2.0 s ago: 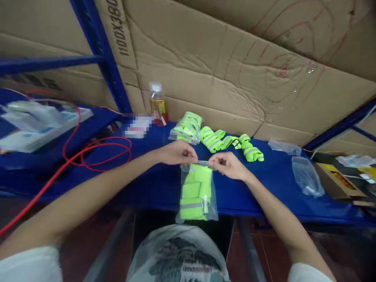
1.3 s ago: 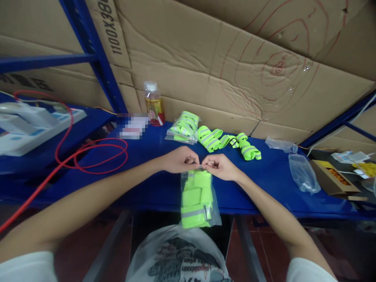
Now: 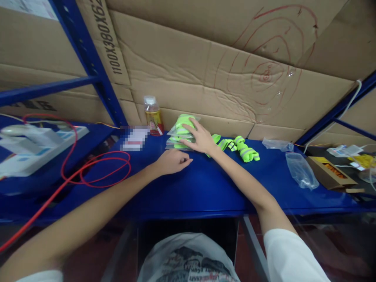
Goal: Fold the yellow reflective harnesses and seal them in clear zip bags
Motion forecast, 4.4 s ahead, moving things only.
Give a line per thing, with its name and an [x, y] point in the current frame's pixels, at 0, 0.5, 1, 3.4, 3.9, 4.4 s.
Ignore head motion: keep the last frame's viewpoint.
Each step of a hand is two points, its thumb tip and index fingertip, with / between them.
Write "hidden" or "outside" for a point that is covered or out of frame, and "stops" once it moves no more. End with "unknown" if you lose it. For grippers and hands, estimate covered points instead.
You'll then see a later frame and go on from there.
yellow reflective harness with black buckle: [219, 143] [213, 144] [222, 149] [231, 143] [224, 129] [196, 137]
left hand: [191, 161]/[181, 167] [195, 164]/[185, 170] [198, 166]/[189, 172] [234, 141]/[237, 118] [193, 91]/[188, 99] [217, 84]/[209, 104]
right hand: [181, 142]/[182, 126] [220, 146]/[216, 137] [230, 139]/[227, 136] [248, 92]/[243, 85] [257, 106]/[261, 91] [212, 124]/[208, 96]

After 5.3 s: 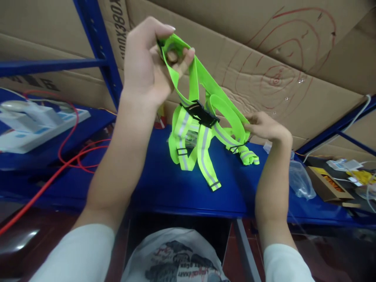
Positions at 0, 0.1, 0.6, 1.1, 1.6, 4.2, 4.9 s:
yellow reflective harness with black buckle: [201, 121] [201, 121] [198, 119] [197, 117] [217, 108] [219, 155] [248, 138]
left hand: [175, 39]/[166, 43] [181, 42]/[168, 43] [186, 33]/[183, 38] [168, 15]/[186, 9] [184, 25]/[170, 38] [232, 149]/[223, 143] [213, 132]/[193, 126]
right hand: [236, 124]/[237, 117] [243, 119]/[243, 121] [239, 109]/[233, 114] [208, 146]/[217, 146] [267, 102]/[266, 116] unknown

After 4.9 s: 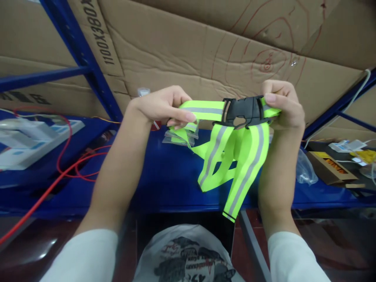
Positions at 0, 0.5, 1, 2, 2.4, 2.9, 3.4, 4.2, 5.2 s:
yellow reflective harness with black buckle: [236, 129] [199, 120] [206, 137] [200, 161] [202, 163] [202, 158] [201, 160] [201, 161] [200, 165]
right hand: [261, 100]/[269, 109] [335, 125]/[324, 124] [280, 102]/[282, 102] [225, 136]/[229, 128] [225, 138]/[230, 137] [225, 121]/[230, 119] [223, 116]/[228, 113] [226, 108]/[226, 106] [214, 120]/[208, 113]

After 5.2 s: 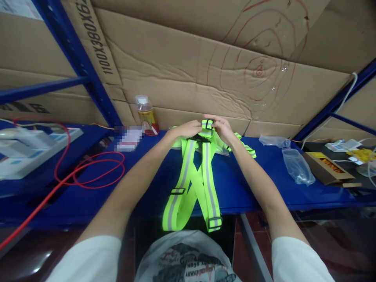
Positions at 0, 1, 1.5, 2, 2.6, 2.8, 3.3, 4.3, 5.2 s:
right hand: [211, 125]/[205, 117] [202, 135]/[204, 134] unknown

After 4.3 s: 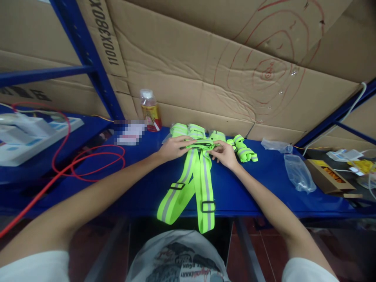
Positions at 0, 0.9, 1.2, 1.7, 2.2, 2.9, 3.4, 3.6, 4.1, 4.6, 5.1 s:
yellow reflective harness with black buckle: [196, 172] [192, 168] [190, 169] [185, 173] [186, 172] [196, 169] [194, 166] [195, 167] [194, 169] [195, 164] [194, 162]
left hand: [190, 147]/[196, 142] [192, 157]/[197, 142] [193, 157]/[196, 144] [185, 159]/[195, 154] [184, 160]/[191, 155] [193, 164]/[192, 148] [187, 161]/[188, 156] [187, 163]/[187, 159] [185, 171]/[186, 164] [184, 165]/[183, 163] [187, 169]/[193, 154]
right hand: [208, 152]/[211, 145] [205, 157]/[205, 149] [204, 158]/[202, 149] [201, 171]/[197, 158] [197, 171]/[201, 155] [204, 164]/[202, 154] [202, 168]/[201, 151] [203, 167]/[203, 159] [202, 177]/[202, 167] [203, 165]/[202, 152] [203, 167]/[203, 158]

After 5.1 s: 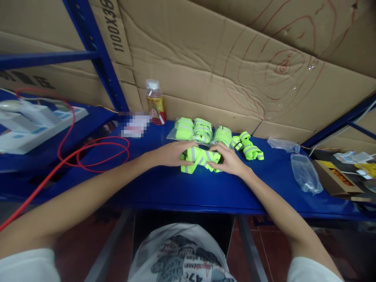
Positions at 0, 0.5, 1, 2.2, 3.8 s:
left hand: [192, 164]/[199, 150] [188, 160]/[199, 157] [194, 165]/[199, 163] [199, 168]/[202, 151] [204, 174]/[206, 157]
right hand: [209, 164]/[209, 154] [208, 169]/[208, 160] [209, 174]/[211, 158] [203, 178]/[206, 157] [205, 173]/[210, 137]

